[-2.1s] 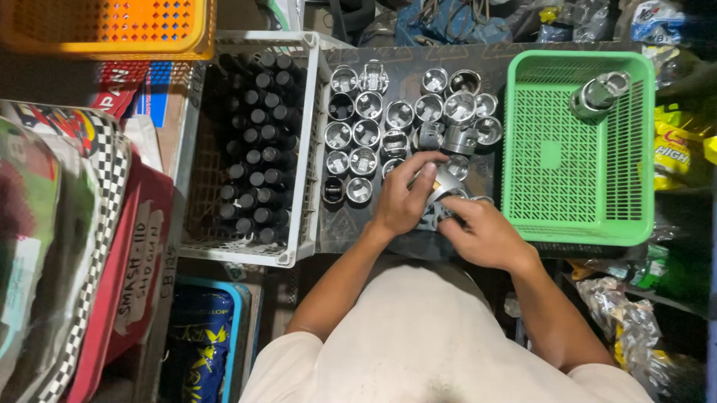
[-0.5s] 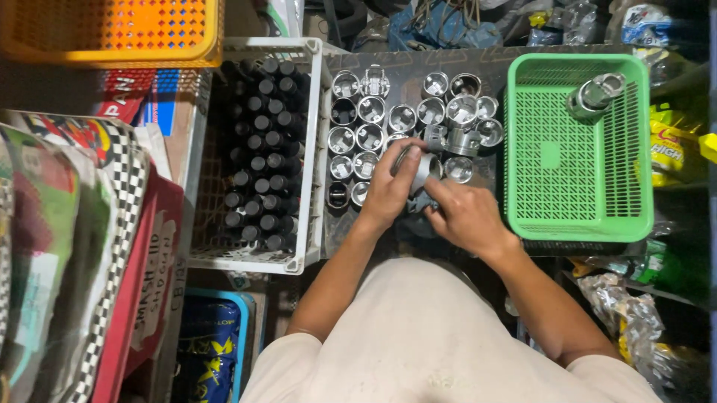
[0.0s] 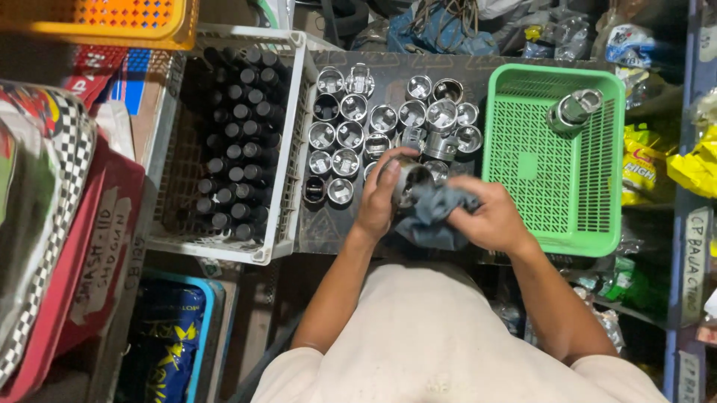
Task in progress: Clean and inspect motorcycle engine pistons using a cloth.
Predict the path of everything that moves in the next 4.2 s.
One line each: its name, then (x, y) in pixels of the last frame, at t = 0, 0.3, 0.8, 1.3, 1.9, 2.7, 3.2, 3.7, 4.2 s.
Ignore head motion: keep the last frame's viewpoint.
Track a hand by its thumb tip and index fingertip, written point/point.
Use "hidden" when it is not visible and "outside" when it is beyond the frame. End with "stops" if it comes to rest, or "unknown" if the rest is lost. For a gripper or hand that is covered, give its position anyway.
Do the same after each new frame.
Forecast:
brown-stained metal piston: (410, 181) (403, 175) (390, 171) (409, 185) (418, 201) (395, 207) (427, 213) (422, 216) (388, 191)
blue-grey cloth: (435, 215) (431, 188) (408, 195) (420, 228) (437, 253) (406, 256) (436, 259) (429, 259) (396, 250)
left hand: (402, 165)/(422, 151) (405, 169)/(407, 147) (395, 167)/(396, 145) (426, 186)/(425, 173) (423, 200)/(426, 178) (405, 209)/(410, 187) (438, 212)/(442, 191) (427, 211)/(430, 194) (376, 181)/(396, 168)
right hand: (441, 212)/(437, 192) (432, 196)/(429, 154) (410, 194)/(403, 188) (419, 237)/(421, 239) (449, 248)/(434, 229) (406, 270)/(398, 254) (436, 280)/(431, 268) (441, 275)/(420, 247) (420, 261)/(387, 222)

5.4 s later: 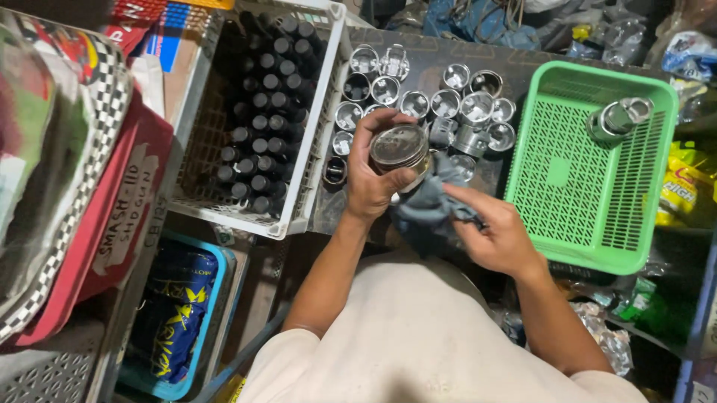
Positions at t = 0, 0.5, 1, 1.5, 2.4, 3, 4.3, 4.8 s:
brown-stained metal piston: (400, 153) (399, 137) (418, 150) (450, 158) (425, 146) (456, 164) (578, 99) (562, 107)
blue-grey cloth: (431, 210) (417, 160) (437, 164) (485, 142) (444, 144) (495, 158) (535, 216) (549, 198)
left hand: (420, 179)/(395, 109) (387, 145)/(399, 93) (397, 139)/(424, 118) (437, 158)/(463, 119) (421, 127)/(434, 112) (453, 149)/(450, 135) (591, 169)/(576, 135) (524, 200)/(540, 173)
right hand: (459, 222)/(446, 192) (412, 181)/(417, 151) (429, 193)/(433, 145) (505, 155)/(475, 122) (439, 157)/(437, 120) (513, 167)/(488, 151) (584, 120)/(591, 107) (580, 145)/(580, 121)

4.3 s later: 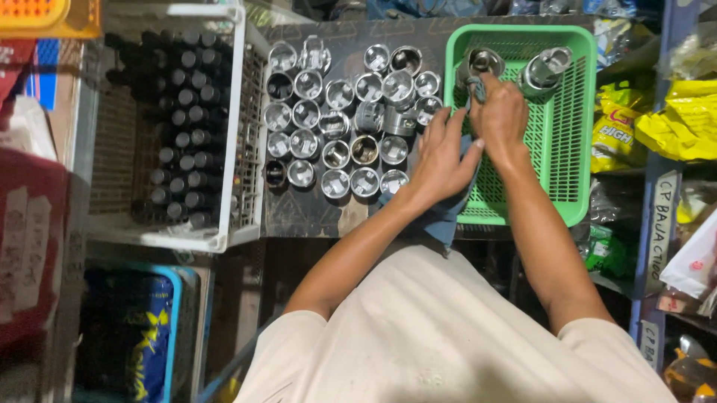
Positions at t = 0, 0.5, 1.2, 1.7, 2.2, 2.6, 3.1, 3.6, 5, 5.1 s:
brown-stained metal piston: (483, 67) (472, 79) stops
silver piston with grey crown: (315, 54) (315, 54) (315, 54) (314, 48) (345, 87) (378, 136) (367, 149) (324, 150) (357, 162) (358, 163)
blue-grey cloth: (450, 196) (447, 178) (310, 155) (325, 151) (315, 165) (360, 204) (372, 161) (290, 147) (361, 211) (364, 203)
left hand: (478, 143)/(461, 110) (419, 185)/(425, 157) (271, 140)/(268, 120) (253, 141)/(254, 126) (257, 127)/(248, 98) (300, 154)/(322, 87) (325, 165)/(342, 118) (286, 164)/(298, 138) (295, 165)/(321, 145) (295, 168)/(324, 146)
right hand: (478, 92)/(483, 77) (472, 119)/(470, 94) (300, 71)/(285, 48) (315, 66)/(298, 52) (336, 88)/(333, 79) (388, 150)/(373, 143) (391, 146)/(393, 114) (290, 178)/(277, 150) (370, 185)/(371, 161) (360, 195)/(360, 175)

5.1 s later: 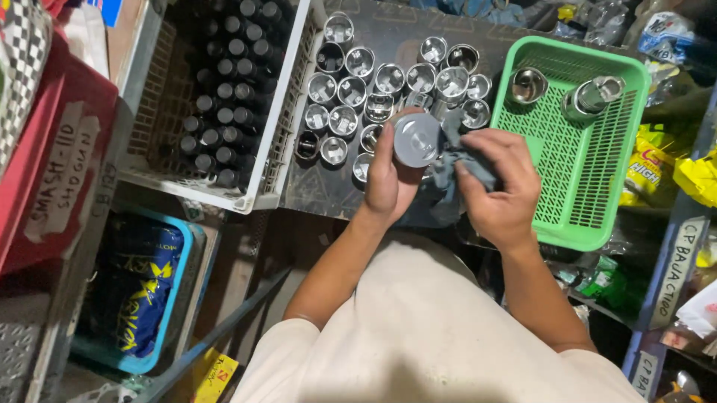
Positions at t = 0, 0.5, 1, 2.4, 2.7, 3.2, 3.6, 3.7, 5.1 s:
silver piston with grey crown: (418, 140) (392, 133) (374, 131) (386, 132) (372, 121) (398, 131) (404, 136) (405, 133) (410, 140)
blue-grey cloth: (459, 170) (410, 156) (387, 163) (436, 163) (402, 144) (420, 169) (423, 172) (427, 174) (432, 176)
left hand: (384, 125)/(415, 109) (361, 112)/(394, 101) (342, 104)/(392, 97) (419, 164)/(369, 86) (389, 157)/(385, 88) (398, 133)/(406, 99) (399, 131)/(410, 108) (401, 130)/(414, 106) (421, 134)/(427, 124)
right hand: (456, 161)/(463, 140) (401, 159)/(394, 152) (382, 161)/(379, 145) (445, 155)/(440, 124) (403, 151)/(402, 133) (430, 133)/(433, 118) (416, 158)/(426, 130) (403, 155)/(433, 104) (427, 145)/(432, 152)

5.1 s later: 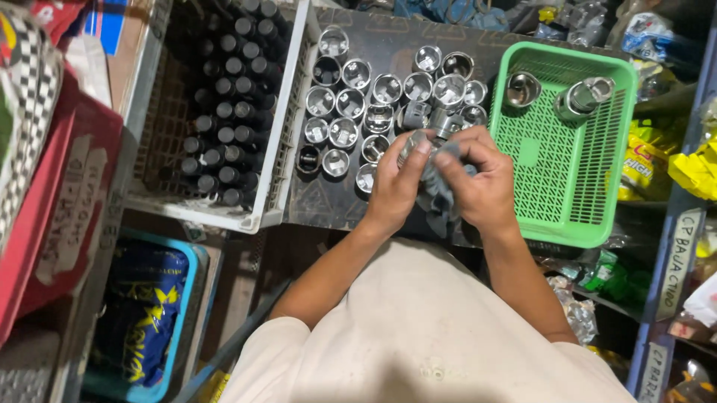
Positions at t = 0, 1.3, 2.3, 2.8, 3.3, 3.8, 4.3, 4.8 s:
silver piston with grey crown: (419, 152) (386, 137) (406, 131) (389, 130) (403, 129) (419, 135) (407, 128) (411, 137)
blue-grey cloth: (441, 188) (394, 180) (427, 169) (400, 176) (413, 179) (433, 178) (442, 165) (440, 173)
left hand: (430, 147)/(435, 135) (366, 116)/(381, 122) (381, 118)/(409, 94) (372, 119)/(391, 96) (390, 113)/(413, 100) (392, 108)/(421, 103) (373, 99)/(414, 93) (379, 106)/(421, 99)
right hand: (436, 158)/(441, 164) (382, 158)/(394, 147) (406, 184)/(406, 145) (397, 188)/(387, 157) (402, 182)/(397, 156) (414, 180)/(420, 170) (433, 155)/(431, 145) (435, 150)/(439, 143)

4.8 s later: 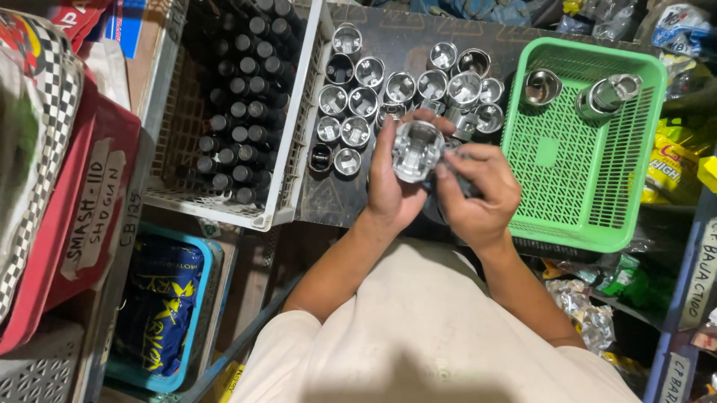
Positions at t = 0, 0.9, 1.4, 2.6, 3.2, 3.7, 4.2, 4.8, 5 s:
silver piston with grey crown: (417, 151) (423, 159) (426, 163) (435, 156) (414, 143) (403, 145) (415, 157) (418, 158) (388, 139)
blue-grey cloth: (446, 188) (437, 204) (454, 215) (430, 191) (439, 195) (424, 178) (426, 197) (428, 196) (442, 181)
left hand: (384, 121)/(426, 113) (391, 131)/(429, 124) (393, 134)/(436, 128) (423, 143)/(447, 122) (395, 134)/(417, 105) (402, 136)/(402, 120) (403, 133)/(430, 126) (404, 130)/(424, 127) (353, 111)/(396, 106)
right hand: (440, 165)/(444, 158) (442, 174)/(444, 164) (474, 175)/(464, 166) (421, 191)/(424, 183) (454, 173)/(447, 147) (408, 195)/(416, 156) (409, 190)/(415, 176) (419, 199)/(426, 190) (464, 158)/(464, 140)

